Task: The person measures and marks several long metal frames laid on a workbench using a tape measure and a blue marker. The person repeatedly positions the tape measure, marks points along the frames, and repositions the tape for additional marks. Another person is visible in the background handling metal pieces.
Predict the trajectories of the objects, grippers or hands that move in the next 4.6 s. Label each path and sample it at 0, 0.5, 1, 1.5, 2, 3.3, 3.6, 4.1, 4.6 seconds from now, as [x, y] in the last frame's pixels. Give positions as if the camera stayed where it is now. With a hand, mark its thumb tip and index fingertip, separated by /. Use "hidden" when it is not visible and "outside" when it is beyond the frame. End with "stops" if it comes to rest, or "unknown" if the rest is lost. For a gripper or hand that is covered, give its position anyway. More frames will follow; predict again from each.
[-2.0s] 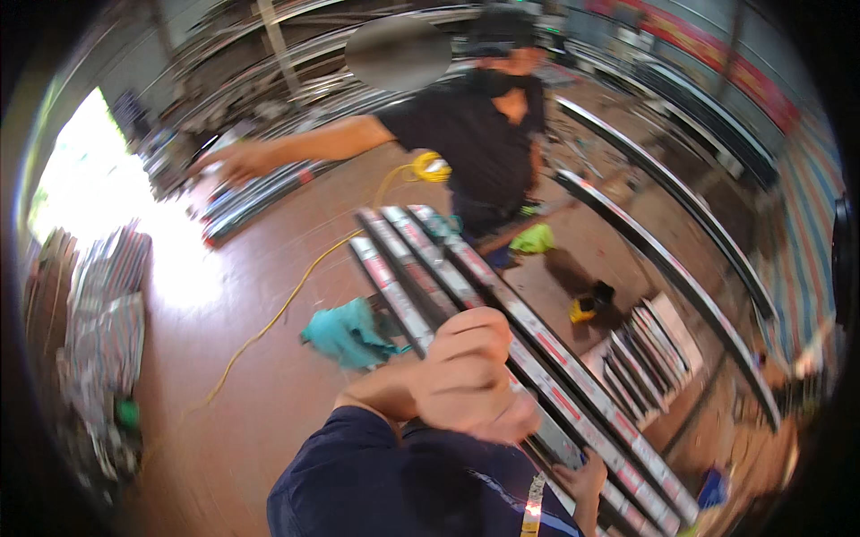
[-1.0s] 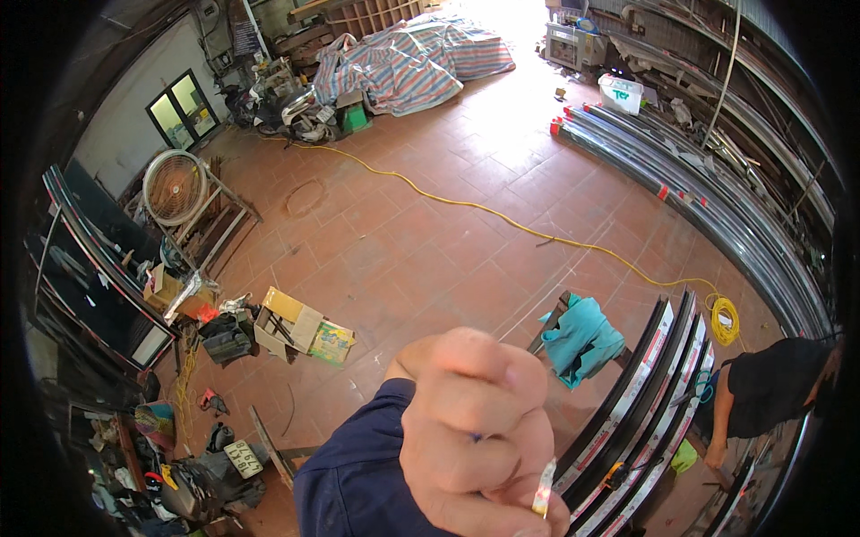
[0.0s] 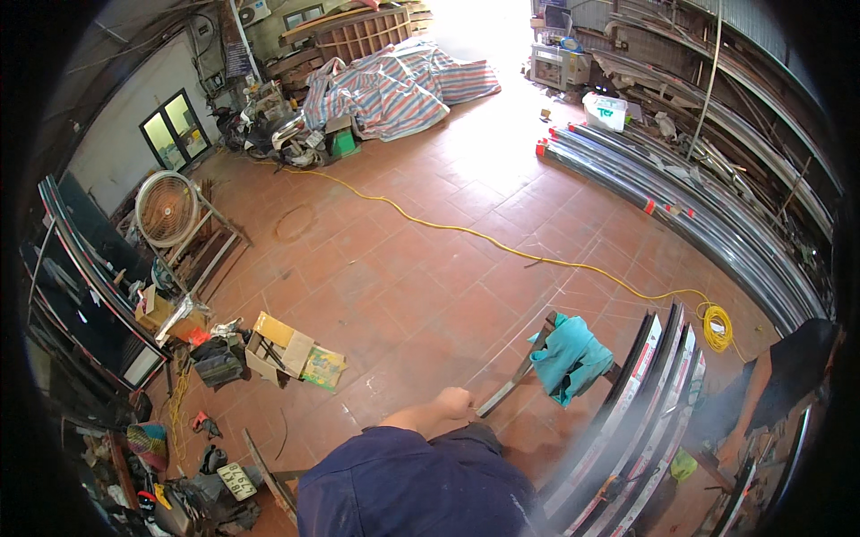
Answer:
cigarette: hidden hidden hidden hidden [554, 511] [531, 429] [530, 434] hidden hidden
left hand: [470, 412]/[469, 408] [487, 417]/[480, 409] [538, 451]/[540, 448] [550, 534]/[555, 535] [549, 518]/[555, 517] [532, 435]/[533, 433] [530, 439]/[530, 436] [524, 441]/[530, 436] [498, 431]/[497, 423]
right hand: [547, 527]/[582, 530] outside outside outside outside outside outside outside outside

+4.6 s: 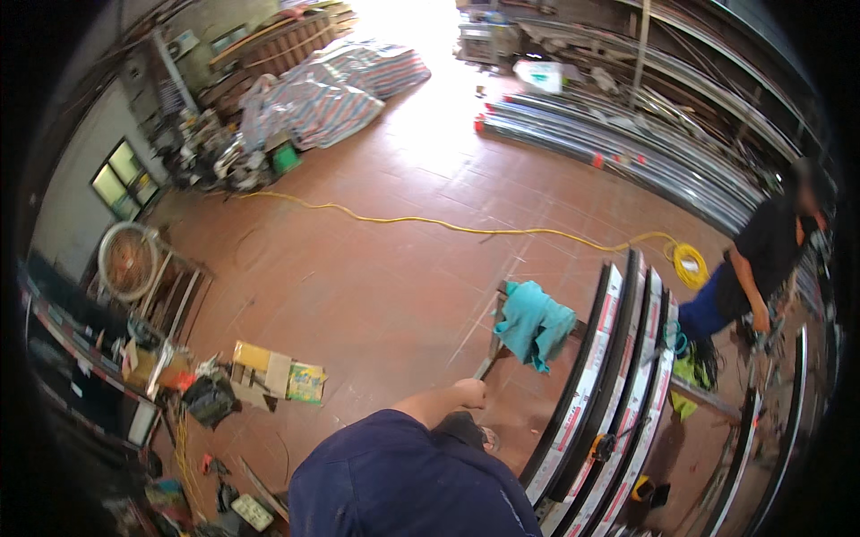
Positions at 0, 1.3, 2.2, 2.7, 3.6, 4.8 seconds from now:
grey metal template plate: hidden [532, 532] outside outside outside [536, 524]
left hand: [480, 409]/[478, 402] [428, 426]/[423, 422] [422, 427]/[417, 428] [421, 395]/[418, 390] [443, 405]/[440, 396] [186, 236]/[178, 227]
right hand: [527, 519]/[561, 521] outside outside outside outside outside

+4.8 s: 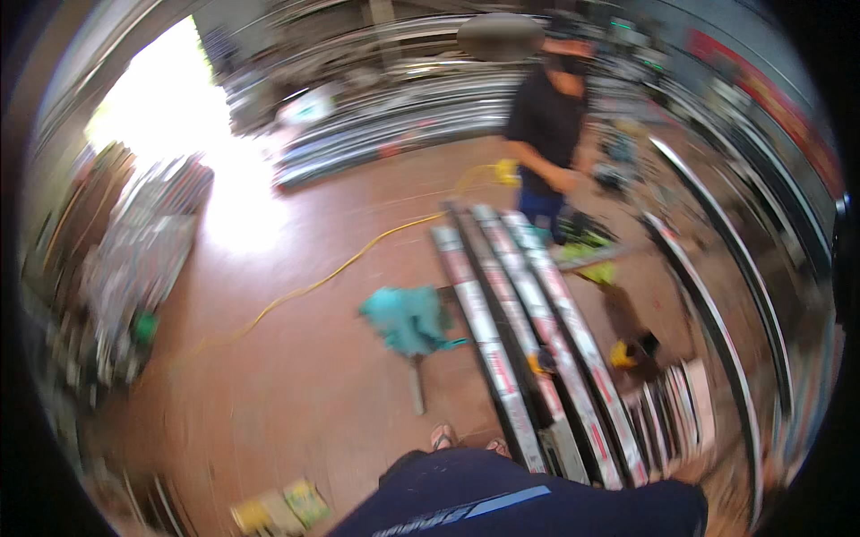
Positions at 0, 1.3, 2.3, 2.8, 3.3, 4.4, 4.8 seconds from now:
left hand: [117, 448]/[107, 444] [320, 450]/[315, 444] [400, 471]/[396, 471] [408, 477]/[397, 479] [316, 444]/[309, 451] [395, 429]/[386, 416] [510, 417]/[520, 394]
right hand: [579, 483]/[601, 461] [561, 504]/[595, 487] [584, 457]/[599, 440] [574, 423]/[584, 405] [590, 440]/[598, 424] [563, 504]/[598, 484] [563, 505]/[596, 486]

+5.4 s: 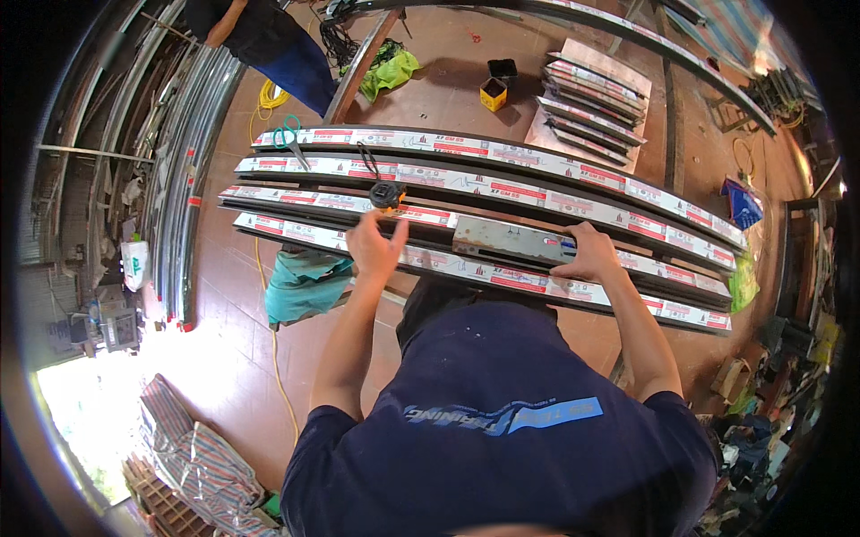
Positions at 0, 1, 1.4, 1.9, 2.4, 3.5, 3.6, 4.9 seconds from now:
black and yellow tape measure: [387, 196] [377, 153] stops
blue marker pen: [568, 244] [574, 245] [577, 246] [569, 251] [567, 248] [589, 266] [585, 266] [587, 245]
long black metal frame bar with white and red film: [454, 224] [454, 224] [462, 227] [454, 232] [460, 229] [476, 234] stops
left hand: [406, 223]/[379, 213] [416, 195]/[394, 167] [434, 240]/[421, 204] [420, 240]/[416, 208] [452, 252]/[454, 206] [462, 254]/[467, 212] [462, 254]/[467, 212] [439, 244]/[447, 201]
right hand: [554, 274]/[568, 233] [559, 276]/[572, 231] [563, 281]/[574, 235] [556, 279]/[567, 236] [561, 276]/[569, 228] [615, 249]/[590, 252] [601, 247]/[575, 255] [564, 276]/[582, 233]

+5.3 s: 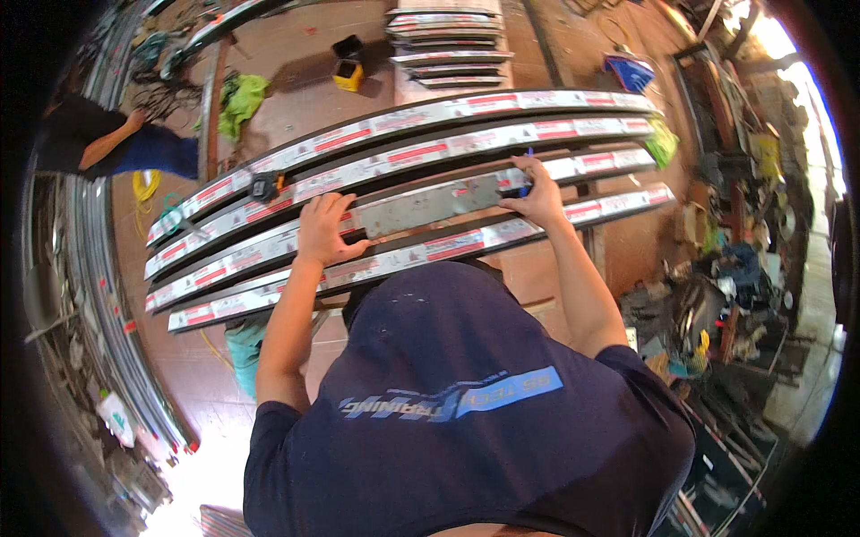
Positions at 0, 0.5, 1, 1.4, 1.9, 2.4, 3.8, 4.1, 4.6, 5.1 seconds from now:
black and yellow tape measure: [266, 187] [271, 185] [347, 201] [395, 232] [391, 243] [261, 305] [322, 245] [301, 245] [308, 247] [311, 247]
blue marker pen: [527, 172] [533, 176] [424, 192] [426, 212] [433, 204] [619, 191] [578, 180] [564, 174] [576, 180] [580, 183]
left hand: [367, 242]/[357, 198] [284, 199]/[262, 163] [355, 221]/[342, 185] [412, 258]/[393, 210] [401, 239]/[399, 225] [263, 299]/[257, 299] [336, 230]/[322, 231] [308, 235]/[302, 230] [328, 235]/[312, 238] [328, 235]/[311, 240]
right hand: [503, 202]/[517, 161] [521, 160]/[516, 157] [399, 200]/[397, 189] [402, 223]/[402, 227] [409, 221]/[418, 222] [634, 165]/[631, 174] [565, 173]/[558, 178] [553, 170]/[548, 183] [561, 176]/[558, 186] [569, 172]/[569, 183]

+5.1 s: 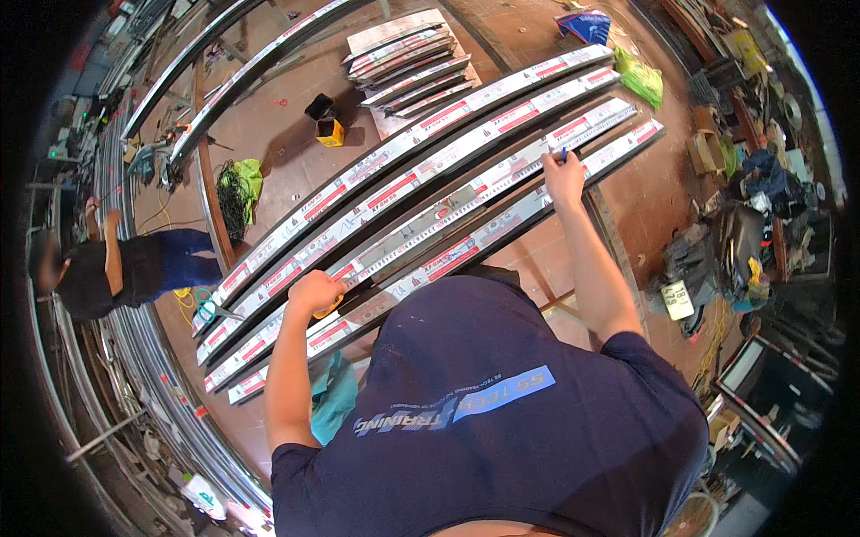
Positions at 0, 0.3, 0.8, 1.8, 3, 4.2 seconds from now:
black and yellow tape measure: [327, 303] [329, 303] [329, 302] [335, 299] [333, 306] [315, 362]
blue marker pen: [563, 158] [505, 201] [501, 197] [467, 218] [450, 223] [431, 204]
grey metal template plate: [418, 232] [418, 232] [418, 232] [418, 232] [418, 232] [371, 262]
left hand: [345, 288]/[332, 295] [346, 288]/[332, 296] [349, 289]/[334, 296] [348, 287]/[332, 293] [347, 286]/[332, 292] [329, 342]/[318, 355]
right hand: [548, 152]/[553, 163] [490, 206]/[495, 209] [492, 207]/[496, 209] [458, 230]/[463, 231] [440, 236]/[449, 233] [430, 232]/[426, 203]

